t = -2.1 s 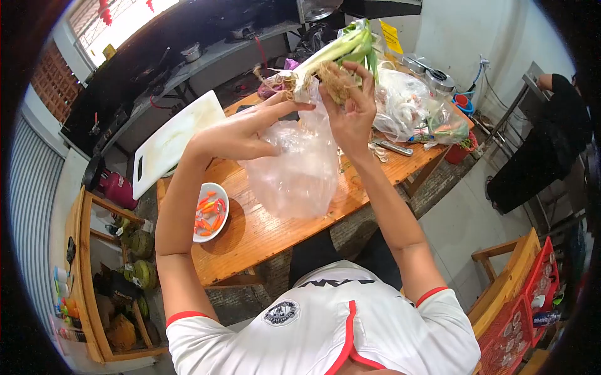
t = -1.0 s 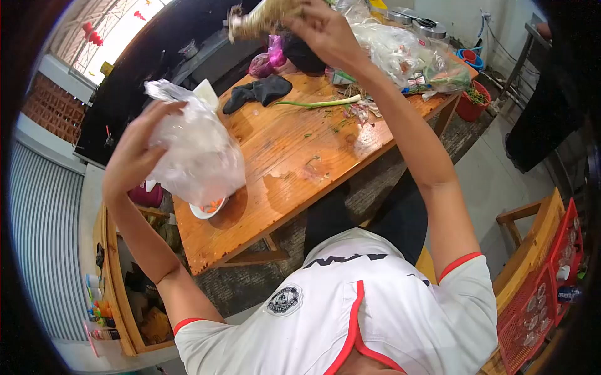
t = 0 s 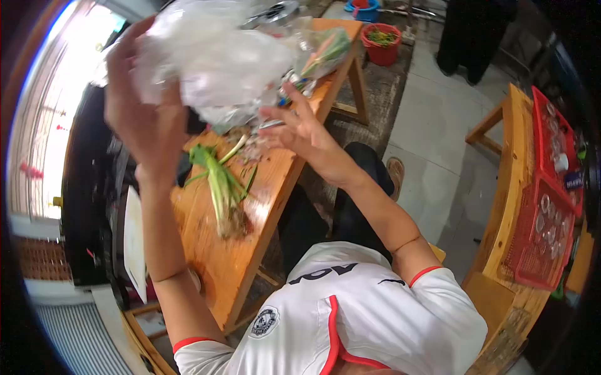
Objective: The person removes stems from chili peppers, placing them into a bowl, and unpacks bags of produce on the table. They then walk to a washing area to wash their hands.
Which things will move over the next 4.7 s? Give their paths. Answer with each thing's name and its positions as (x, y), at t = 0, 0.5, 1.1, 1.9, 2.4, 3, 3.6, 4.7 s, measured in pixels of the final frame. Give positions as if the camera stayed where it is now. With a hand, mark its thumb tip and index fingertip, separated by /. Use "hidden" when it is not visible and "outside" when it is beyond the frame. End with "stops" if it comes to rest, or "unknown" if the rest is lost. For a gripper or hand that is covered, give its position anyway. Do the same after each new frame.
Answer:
small clear plastic bag: (211, 56) (369, 29) (403, 7) (386, 29) (380, 22) stops
blue and dark gray cloth: (169, 178) (169, 178) (169, 178) (169, 178) (169, 178) (169, 178) (155, 173) (176, 148)
left hand: (179, 63)/(155, 21) (341, 33)/(353, 23) outside (385, 11)/(377, 10) (381, 21)/(364, 22) (156, 156)/(139, 164) (158, 169)/(156, 173) (177, 187)/(196, 178)
right hand: (282, 132)/(275, 93) (375, 51)/(377, 41) outside/(412, 4) (387, 21)/(391, 28) (381, 21)/(388, 18) outside outside (137, 171)/(141, 165)

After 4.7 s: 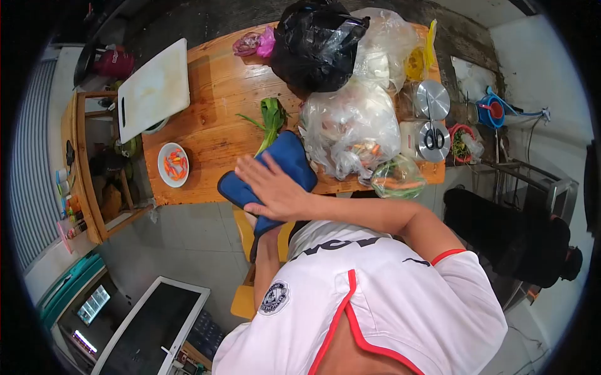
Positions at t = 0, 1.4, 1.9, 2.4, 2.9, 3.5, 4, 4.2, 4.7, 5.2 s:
blue and dark gray cloth: (272, 176) (247, 178) (333, 150) (377, 138) (378, 123) (332, 191) stops
small yellow-capped bottle: hidden hidden hidden hidden (376, 47) (350, 49) (372, 50) (402, 75) (404, 90) hidden
large clear plastic bag: (385, 49) (385, 49) (385, 49) (391, 49) (398, 47) (401, 47) (400, 45) (400, 45) (400, 45) (391, 34)
left hand: (255, 206)/(264, 190) (259, 195)/(257, 180) (311, 112)/(313, 113) (374, 44)/(387, 22) (360, 43)/(392, 11) (350, 42)/(390, 14) (345, 184)/(352, 170) (346, 152)/(342, 139) (374, 102)/(387, 90) (365, 71)/(361, 66)
right hand: (246, 211)/(239, 171) (259, 200)/(247, 176) (350, 108)/(327, 115) (383, 109)/(389, 91) (391, 80)/(397, 77) (355, 52)/(354, 42) (366, 53)/(373, 39) (409, 75)/(405, 66) (401, 71)/(401, 68) (379, 53)/(376, 48)

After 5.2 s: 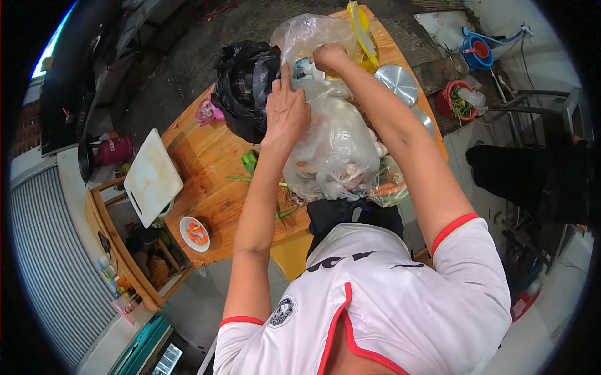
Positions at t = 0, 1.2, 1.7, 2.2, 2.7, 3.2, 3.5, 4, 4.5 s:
small yellow-capped bottle: hidden (376, 80) (501, 145) (471, 167) hidden hidden hidden hidden (366, 20)
bag of white powder: hidden (332, 86) (469, 118) (446, 154) (434, 112) (400, 59) (393, 51) stops
large clear plastic bag: (312, 47) (317, 50) (319, 57) (319, 57) (319, 57) (319, 57) (319, 57) (319, 57) (316, 45)
left hand: (302, 102)/(297, 98) (309, 123)/(308, 119) (316, 125)/(321, 118) (326, 142)/(338, 126) (340, 168)/(350, 153) (354, 173)/(361, 157) (359, 171)/(365, 155) (347, 154)/(349, 139) (299, 93)/(299, 67)
right hand: (323, 62)/(320, 57) (368, 78)/(369, 72) (503, 133)/(502, 124) (468, 160)/(468, 155) (438, 91)/(438, 89) (383, 34)/(386, 33) (375, 27)/(375, 23) (350, 14)/(350, 3) (310, 74)/(310, 73)

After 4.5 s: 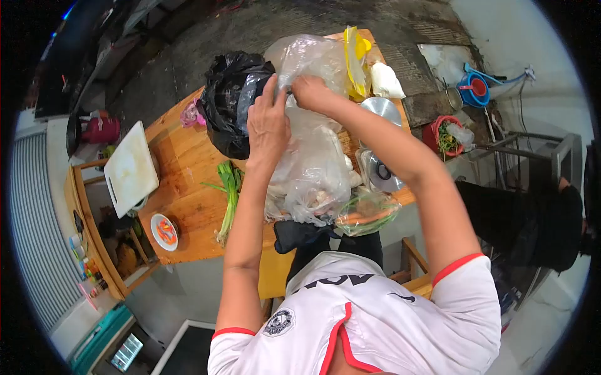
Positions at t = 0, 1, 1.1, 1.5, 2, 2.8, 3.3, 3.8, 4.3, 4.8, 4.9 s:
teal seasoning sachets: hidden (285, 102) (289, 106) (323, 125) (322, 155) (281, 190) (204, 241) (202, 246) (221, 285) (303, 296) (311, 296)
small white packet: hidden hidden hidden hidden hidden (330, 194) (293, 235) (281, 254) (282, 250) (357, 272) (366, 269)
large clear plastic bag: (308, 66) (309, 71) (307, 70) (311, 83) stops
left hand: (280, 116)/(284, 89) (273, 120)/(274, 82) (273, 121)/(272, 84) (287, 133)/(287, 102) (292, 171)/(293, 159) (267, 202)/(257, 206) (199, 249)/(193, 256) (198, 254)/(193, 262) (218, 288)/(214, 297) (282, 305)/(276, 304) (287, 312)/(275, 301)
right hand: (297, 94)/(297, 93) (295, 98)/(290, 92) (307, 106)/(299, 97) (346, 145)/(341, 139) (347, 175)/(342, 168) (327, 194)/(342, 181) (303, 236)/(301, 218) (282, 259)/(273, 246) (294, 243)/(279, 225) (365, 262)/(360, 247) (376, 259)/(374, 245)

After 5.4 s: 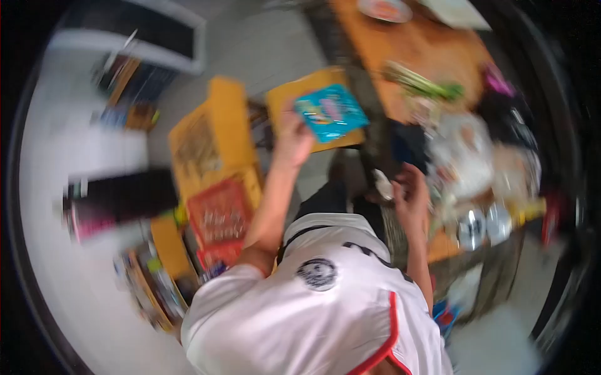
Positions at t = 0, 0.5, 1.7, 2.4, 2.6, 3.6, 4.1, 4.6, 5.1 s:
teal seasoning sachets: (330, 112) (244, 142) (238, 114) (390, 115) (409, 127) (424, 183) (440, 225) (431, 246) (423, 252)
small white packet: (382, 185) (321, 159) (362, 162) (430, 171) (451, 188) (483, 236) stops
left hand: (296, 113)/(301, 94) (219, 151)/(215, 152) (215, 116)/(218, 108) (387, 97)/(384, 91) (410, 108)/(410, 102) (440, 174)/(439, 168) (455, 219)/(457, 215) (439, 244)/(442, 241) (430, 246)/(433, 244)
right hand: (398, 184)/(406, 166) (328, 151)/(331, 129) (371, 165)/(387, 145) (429, 183)/(449, 174) (446, 204)/(467, 198) (478, 241)/(478, 246) (456, 261)/(457, 267) (430, 263)/(437, 273) (424, 267)/(427, 276)

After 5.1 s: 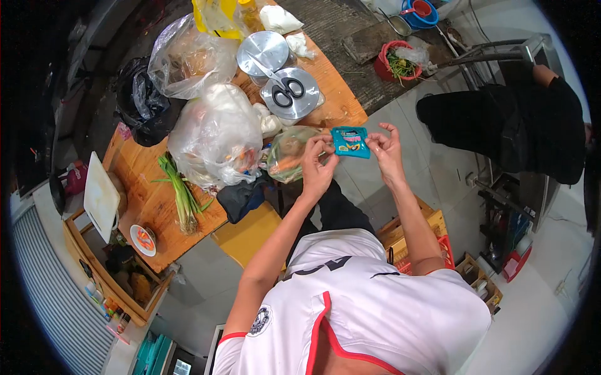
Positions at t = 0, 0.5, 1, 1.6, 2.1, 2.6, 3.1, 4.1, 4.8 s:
teal seasoning sachets: (350, 142) (354, 110) (338, 96) stops
large clear plastic bag: (192, 58) (192, 58) (192, 58) (189, 60) (191, 20) (99, 0) (79, 84) (151, 177) (185, 196)
left hand: (336, 153)/(331, 154) (350, 132)/(349, 133) (317, 183)/(311, 158) (190, 236)/(182, 231) (215, 237)/(211, 231) (197, 217)/(189, 208) (148, 172)/(116, 183) (132, 259)/(134, 226) (184, 240)/(196, 209)
right hand: (367, 140)/(379, 125) (363, 92)/(375, 77) (327, 60)/(337, 43) (194, 80)/(144, 55) outside unknown

